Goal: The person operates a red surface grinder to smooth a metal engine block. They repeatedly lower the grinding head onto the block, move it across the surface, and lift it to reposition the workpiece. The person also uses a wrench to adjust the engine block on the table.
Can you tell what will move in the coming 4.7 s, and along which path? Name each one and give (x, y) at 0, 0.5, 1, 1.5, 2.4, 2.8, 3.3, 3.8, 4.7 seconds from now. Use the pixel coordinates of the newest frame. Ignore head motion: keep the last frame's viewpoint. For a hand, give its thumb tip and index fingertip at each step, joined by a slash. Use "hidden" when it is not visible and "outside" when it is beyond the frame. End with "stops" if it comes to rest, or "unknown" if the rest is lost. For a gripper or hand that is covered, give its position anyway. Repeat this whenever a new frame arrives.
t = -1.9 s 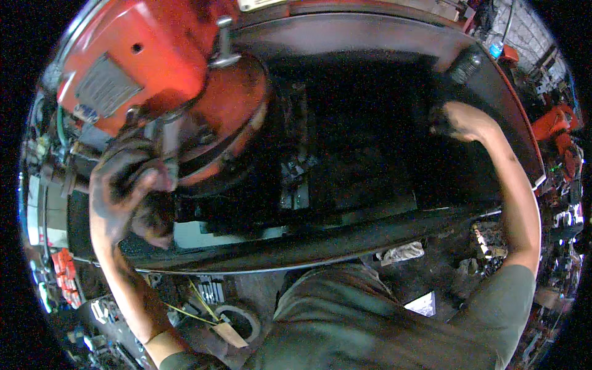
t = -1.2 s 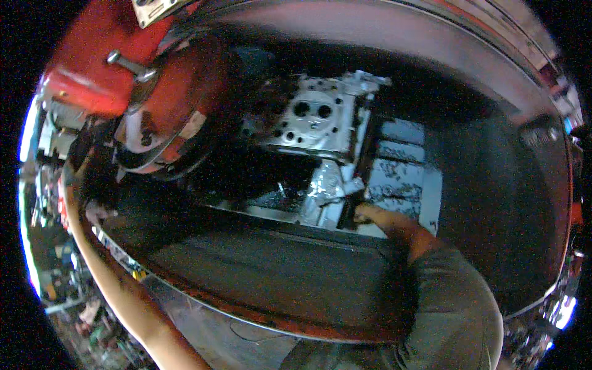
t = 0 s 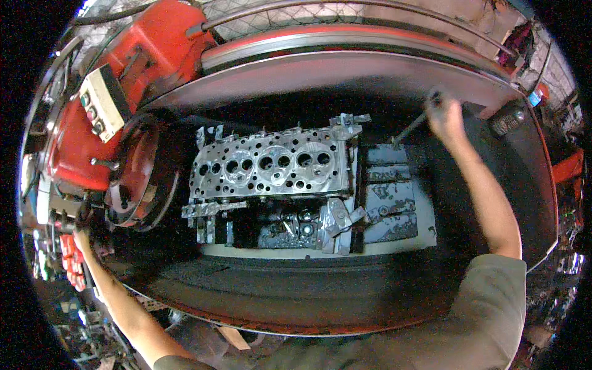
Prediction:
steel combination wrench: (413, 124) (389, 119) (379, 132) (372, 130) (370, 131) (378, 119) (344, 244) (334, 229) (256, 296)
right hand: (428, 102)/(429, 96) (402, 140)/(399, 140) (397, 142)/(390, 132) (384, 139)/(385, 133) (385, 141)/(386, 139) (395, 128)/(398, 123) (366, 246)/(368, 245) (351, 240)/(364, 237) (190, 250)/(190, 223)

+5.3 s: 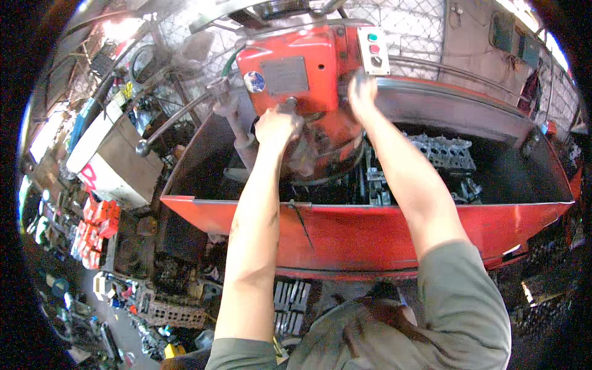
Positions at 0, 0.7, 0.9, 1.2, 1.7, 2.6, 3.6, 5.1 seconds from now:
dirty purplish-grey rag: (302, 150) (224, 34) (224, 34) (222, 33) (221, 33) (281, 142) (249, 147) (270, 155)
left hand: (293, 120)/(289, 108) (248, 23)/outside (242, 16)/(221, 2) (236, 18)/(219, 4) (233, 18)/(215, 3) (297, 112)/(293, 117) (263, 108)/(251, 112) (264, 127)/(247, 126)
right hand: (352, 75)/(353, 79) outside outside outside outside (348, 113)/(351, 103) (537, 154)/(537, 148) (555, 193)/(552, 191)

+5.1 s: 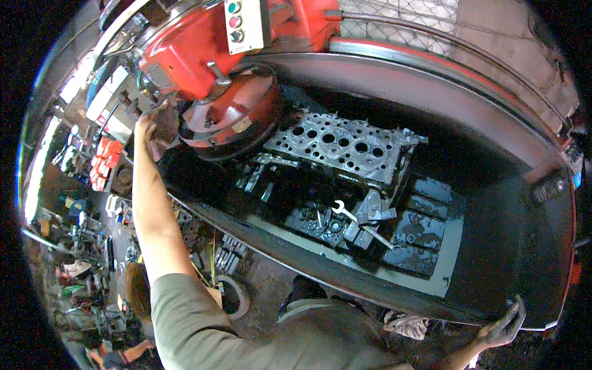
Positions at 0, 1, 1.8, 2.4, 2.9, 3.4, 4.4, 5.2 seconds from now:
red grinding head with round wheel guard: (205, 74) (283, 75) (453, 124) (501, 121) (524, 158) (537, 175) (488, 129) (336, 89)
dirty purplish-grey rag: (166, 129) (226, 140) (413, 204) (508, 245) hidden hidden hidden (311, 200)
left hand: (157, 112)/(153, 109) (225, 112)/(207, 113) (439, 184)/(413, 155) (512, 248)/(515, 231) (558, 257)/(554, 254) (572, 241)/(572, 256) (533, 208)/(534, 203) (351, 197)/(345, 172)
right hand: (518, 306)/(519, 298) (502, 302)/(505, 295) (508, 302)/(512, 298) (514, 299)/(520, 293) (507, 304)/(517, 298) (512, 308)/(519, 299) (522, 298)/(531, 290) (455, 253)/(468, 248)

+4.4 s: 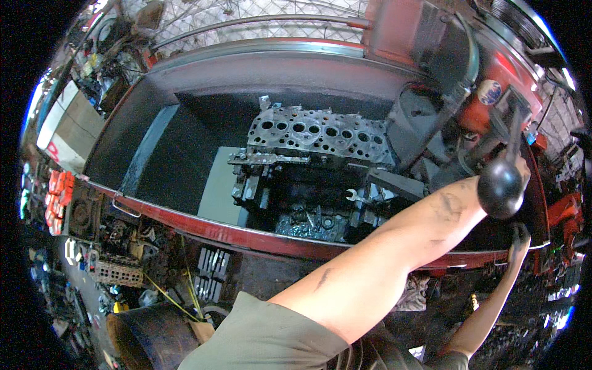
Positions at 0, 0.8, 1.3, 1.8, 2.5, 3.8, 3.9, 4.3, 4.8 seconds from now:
red grinding head with round wheel guard: (467, 111) (404, 80) (336, 75) (231, 74) (183, 84) (160, 90) stops
steel combination wrench: (372, 203) (372, 203) (372, 203) (377, 211) (315, 179) (262, 171) stops
dirty purplish-grey rag: hidden (387, 175) (286, 147) (171, 148) (140, 140) (126, 142) stops
left hand: (509, 159)/(510, 155) (421, 165)/(409, 146) (298, 115)/(294, 80) (161, 119)/(149, 109) (142, 114)/(125, 110) (115, 125)/(109, 124) stops
right hand: (515, 231)/(520, 223) (461, 207)/(467, 202) (394, 222)/(394, 214) (395, 223)/(397, 220) (338, 197)/(340, 193) (271, 189)/(276, 193) (271, 191)/(277, 195) stops

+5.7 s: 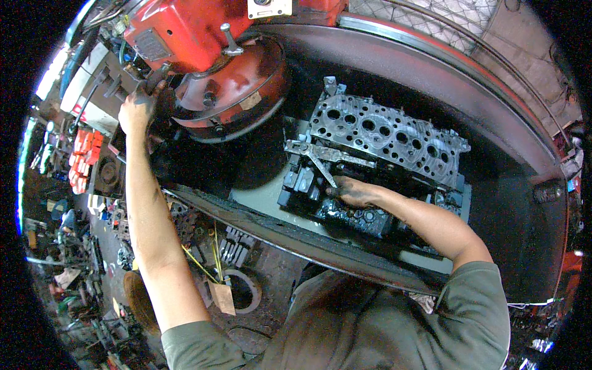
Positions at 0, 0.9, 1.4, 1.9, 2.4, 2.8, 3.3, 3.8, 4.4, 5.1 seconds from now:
steel combination wrench: (321, 168) (323, 168) (319, 171) (319, 171) (319, 165) (303, 176) (302, 168) (308, 173) stops
right hand: (325, 191)/(325, 191) (328, 191)/(330, 190) (320, 192)/(321, 191) (320, 188)/(322, 194) (324, 189)/(325, 191) (310, 194)/(318, 195) (314, 180)/(324, 191) (331, 201)/(342, 189) (543, 246)/(546, 241) (539, 278)/(543, 274)

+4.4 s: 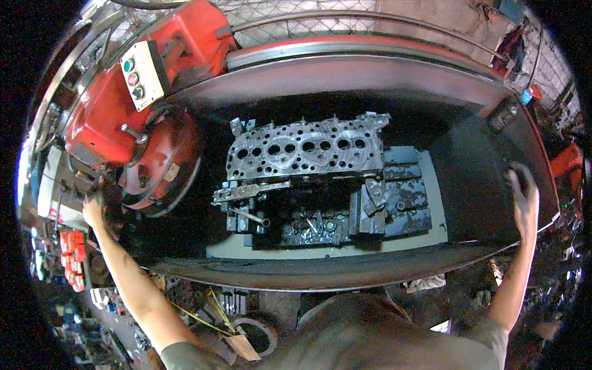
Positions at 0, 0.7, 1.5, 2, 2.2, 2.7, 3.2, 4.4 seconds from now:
red grinding head with round wheel guard: (128, 134) (135, 137) (198, 106) (293, 94) (349, 93) (427, 96) (457, 89) (478, 101)
dirty purplish-grey rag: (111, 205) (123, 200) (171, 191) (260, 192) (322, 170) (452, 192) (514, 190) (522, 199)
left hand: (98, 195)/(92, 193) (107, 191)/(97, 195) (152, 178)/(138, 181) (265, 139)/(225, 167) (324, 137)/(289, 158) (479, 179)/(470, 152) (509, 171)/(510, 161) (528, 187)/(525, 176)
right hand: (509, 176)/(511, 168) (528, 207)/(531, 200) (528, 207)/(528, 202) (526, 201)/(525, 197) (525, 197)/(524, 194) (514, 202)/(516, 196) (502, 203)/(495, 201) (502, 207)/(498, 209)

